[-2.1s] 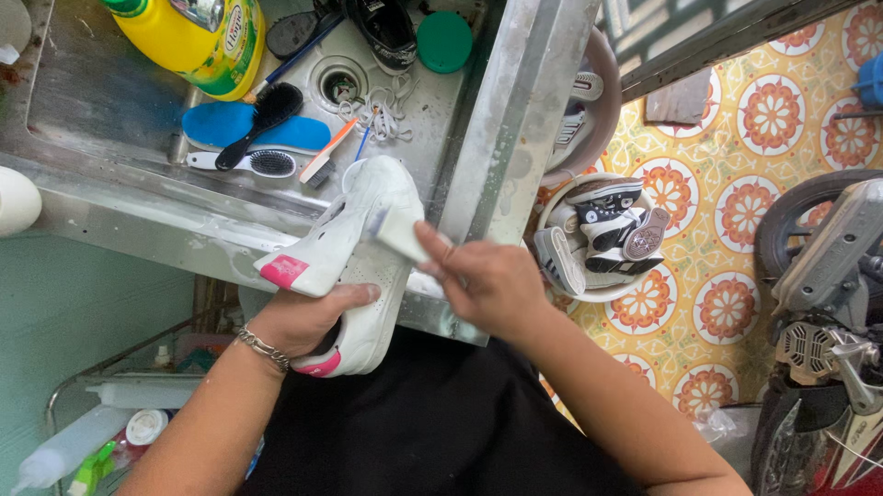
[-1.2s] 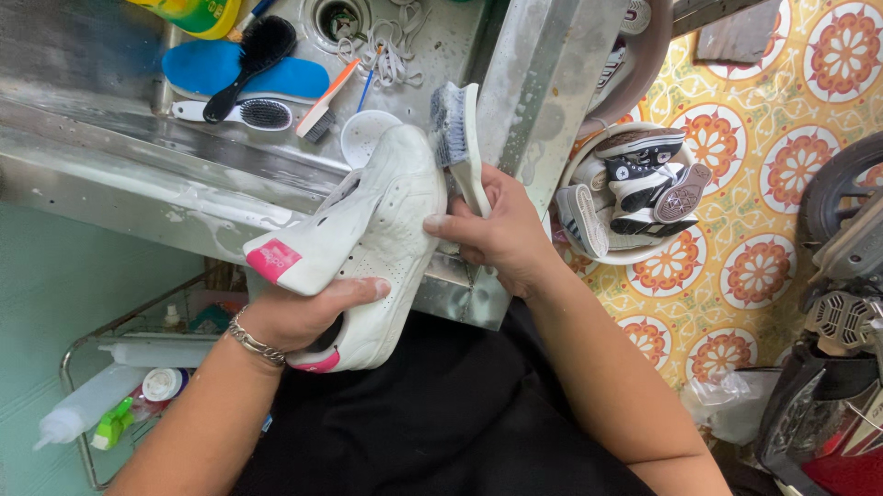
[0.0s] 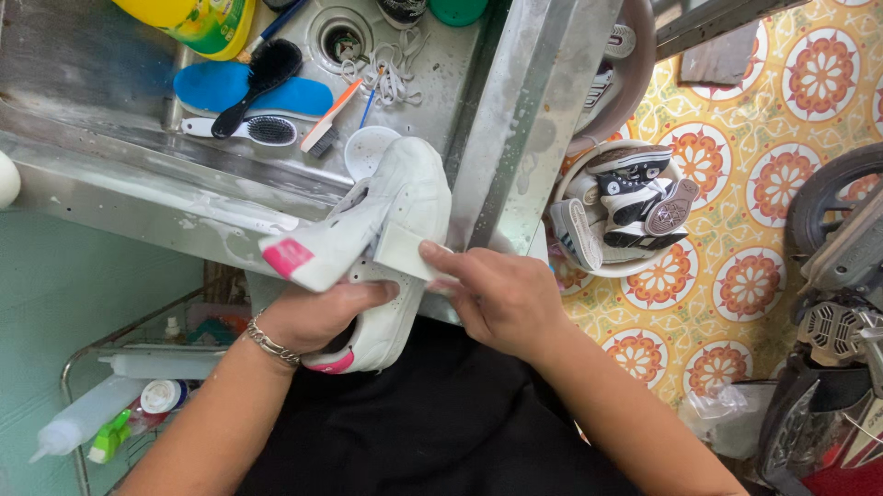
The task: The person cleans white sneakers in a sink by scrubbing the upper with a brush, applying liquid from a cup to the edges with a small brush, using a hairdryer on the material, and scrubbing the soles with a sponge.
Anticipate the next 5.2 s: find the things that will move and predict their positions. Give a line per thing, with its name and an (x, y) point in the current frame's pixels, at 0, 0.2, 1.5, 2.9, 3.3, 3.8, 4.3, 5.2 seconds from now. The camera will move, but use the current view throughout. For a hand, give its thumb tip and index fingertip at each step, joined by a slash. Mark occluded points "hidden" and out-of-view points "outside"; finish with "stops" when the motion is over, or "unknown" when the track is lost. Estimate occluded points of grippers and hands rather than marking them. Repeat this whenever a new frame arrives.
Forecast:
white sneaker with pink tabs: (375, 255) (376, 257) (388, 261) (382, 257) (381, 233) (389, 241) (389, 245) (375, 221)
white scrub brush with blue bristles: (411, 256) (421, 241) (450, 202) (463, 199) (388, 249) (397, 228) (431, 194) (390, 258)
left hand: (396, 289)/(404, 228) (400, 291)/(411, 236) (405, 296)/(414, 229) (413, 304)/(408, 228) (409, 276)/(404, 180) (417, 303)/(415, 201) (416, 303)/(412, 197) (388, 324)/(375, 234)
right hand: (449, 268)/(444, 237) (453, 277)/(443, 244) (470, 224)/(465, 194) (478, 226)/(478, 194) (420, 288)/(405, 255) (432, 264)/(419, 233) (454, 222)/(446, 192) (431, 275)/(402, 249)

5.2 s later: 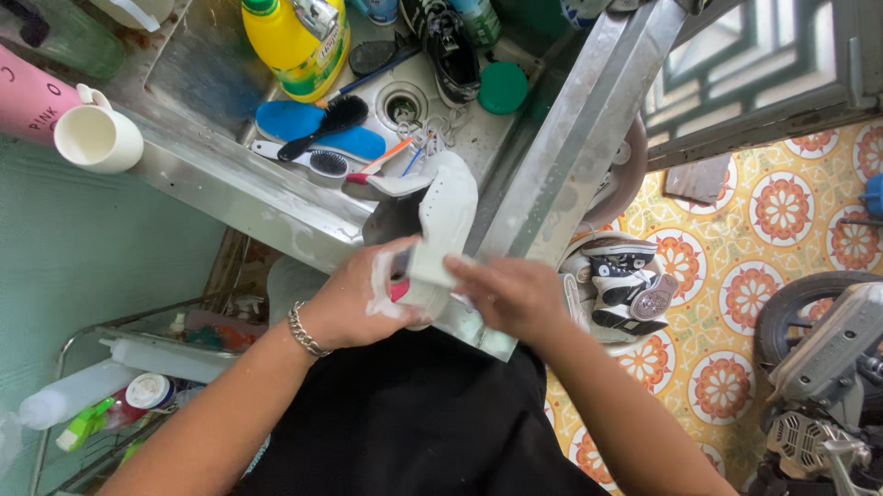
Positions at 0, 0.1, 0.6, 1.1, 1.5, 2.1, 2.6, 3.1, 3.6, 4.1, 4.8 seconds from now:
white sneaker with pink tabs: (430, 234) (431, 245) (429, 246) (440, 235) (438, 251) (443, 250) (448, 236) (445, 235) (442, 235) (451, 229) (439, 227)
white scrub brush with blue bristles: (435, 267) (451, 229) (445, 232) (430, 260) (460, 216) (468, 219) (440, 288) (456, 288) (479, 260) (466, 289) (493, 275)
left hand: (426, 321)/(426, 246) (429, 324)/(435, 260) (426, 319)/(438, 241) (425, 318)/(427, 241) (433, 324)/(447, 234) (434, 321)/(441, 243) (447, 327)/(441, 269) (446, 328)/(437, 275) (454, 327)/(436, 283) (464, 326)/(445, 262) (449, 322)/(446, 287)
right hand: (463, 290)/(449, 260) (471, 257)/(465, 226) (471, 257)/(459, 225) (456, 287)/(444, 256) (481, 245)/(476, 215) (491, 248)/(485, 218) (473, 314)/(460, 283) (486, 318)/(476, 287) (497, 282)/(492, 253) (492, 310)/(485, 281) (505, 297)/(506, 269)

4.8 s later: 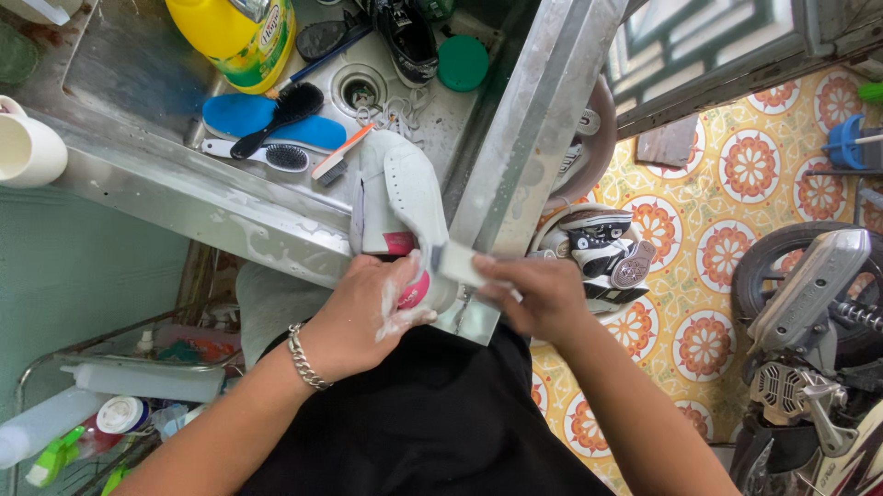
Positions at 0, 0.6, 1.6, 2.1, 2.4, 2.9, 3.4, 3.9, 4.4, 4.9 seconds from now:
white sneaker with pink tabs: (404, 220) (382, 208) (377, 214) (372, 206) (366, 212) (333, 251) (321, 237) (298, 225) (331, 247) (386, 266)
white scrub brush with blue bristles: (462, 267) (444, 274) (476, 264) (452, 277) (437, 237) (405, 231) (386, 226) (389, 177) (393, 120) (333, 178)
left hand: (423, 317)/(417, 282) (415, 305)/(410, 248) (424, 296)/(411, 278) (402, 303)/(403, 265) (387, 332)/(393, 308) (311, 288)/(301, 270) (281, 162)/(241, 138) (250, 143)/(237, 128) (318, 142)/(308, 136) (372, 186)/(384, 170)
right hand: (476, 288)/(474, 261) (467, 300)/(466, 275) (486, 287)/(489, 269) (467, 306)/(472, 282) (418, 288)/(429, 239) (384, 299)/(391, 239) (373, 293)/(376, 233) (396, 186)/(399, 187) (412, 167)/(401, 100) (367, 216)/(347, 157)

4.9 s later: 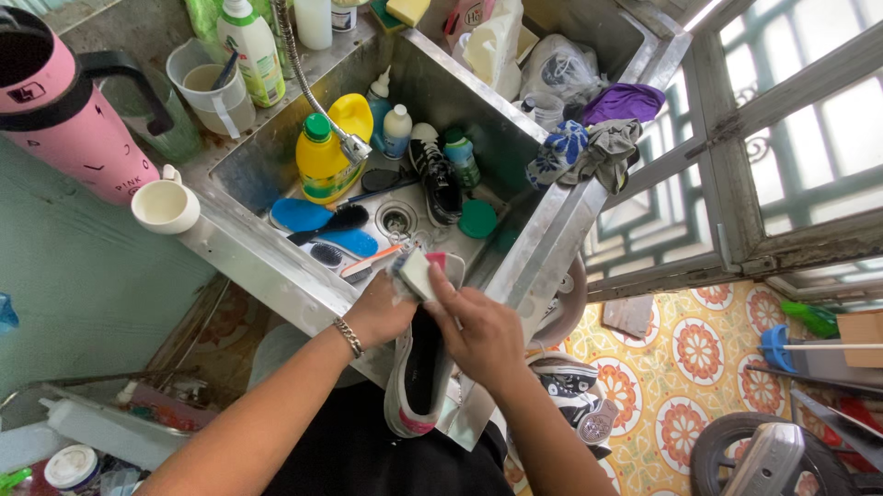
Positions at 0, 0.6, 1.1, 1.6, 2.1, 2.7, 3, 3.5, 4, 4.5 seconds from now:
white sneaker with pink tabs: (418, 351) (405, 332) (374, 286) (406, 296) (411, 296) (411, 287) stops
white scrub brush with blue bristles: (418, 276) (497, 279) (428, 336) (417, 345) (431, 339) (413, 361) (405, 369) (413, 362) (417, 353) (431, 348)
left hand: (424, 288)/(433, 279) (382, 256)/(389, 254) (348, 350)/(351, 331) (389, 338)/(397, 329) (389, 343)/(396, 336) stops
right hand: (432, 306)/(433, 265) (497, 294)/(505, 268) (446, 358)/(452, 317) (436, 363)/(434, 329) (444, 363)/(438, 331) (437, 375)/(429, 343) (432, 381)/(423, 351) (437, 376)/(430, 347) (440, 367)/(429, 338) (446, 368)/(430, 344)

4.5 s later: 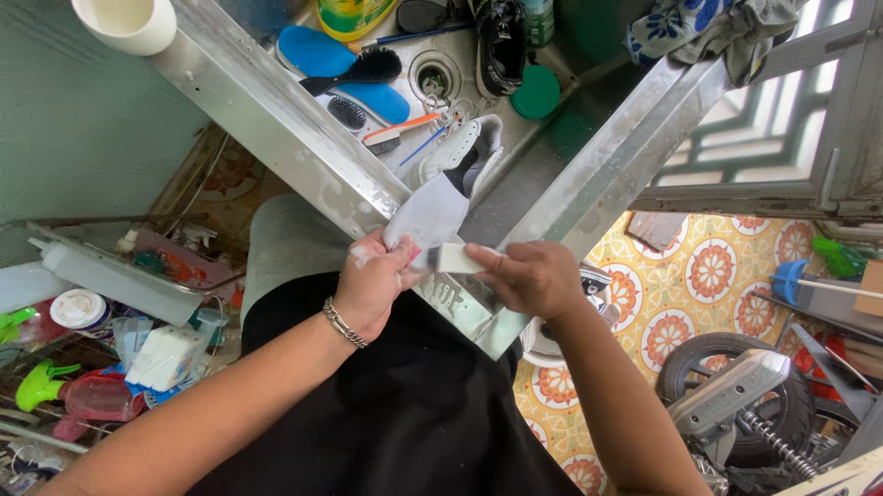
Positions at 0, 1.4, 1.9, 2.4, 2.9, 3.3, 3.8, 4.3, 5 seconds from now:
white scrub brush with blue bristles: (457, 259) (437, 269) (430, 276) (448, 244) (444, 220) (400, 253) (416, 238) (434, 223) (417, 252)
left hand: (410, 238)/(421, 236) (408, 235)/(419, 231) (407, 234)/(418, 234) (408, 239)/(419, 233) (414, 252)/(427, 237) (415, 261)/(422, 245) (414, 264)/(426, 245) (426, 268)/(433, 249) (410, 271)/(430, 239)
right hand: (470, 283)/(457, 255) (460, 289)/(447, 261) (464, 283)/(453, 253) (475, 263)/(467, 229) (451, 251)/(450, 214) (431, 270)/(421, 233) (447, 252)/(438, 215) (450, 257)/(436, 222) (452, 269)/(440, 233)

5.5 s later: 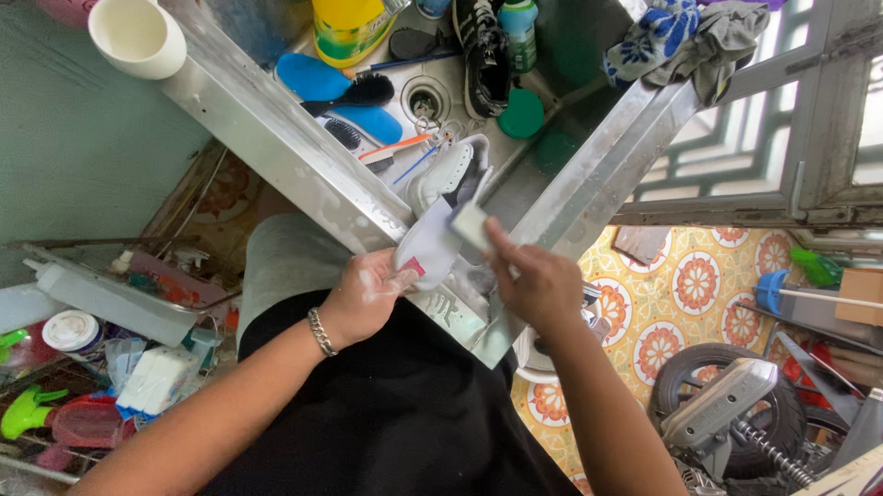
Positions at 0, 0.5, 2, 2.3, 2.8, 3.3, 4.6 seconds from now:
white sneaker with pink tabs: (441, 200) (385, 260) (398, 115) (460, 124) (520, 192) (527, 199) (521, 202)
white scrub brush with blue bristles: (475, 230) (390, 196) hidden (535, 216) (528, 231) (522, 246) hidden
left hand: (414, 273)/(428, 268) (310, 252)/(340, 241) (366, 119)/(402, 128) (454, 128)/(460, 135) (521, 193)/(516, 193) stops
right hand: (486, 256)/(486, 224) (418, 234)/(408, 183) (446, 214)/(444, 206) (549, 247)/(542, 206) (551, 238)/(546, 210) (523, 269)/(516, 242) (551, 247)/(550, 218)

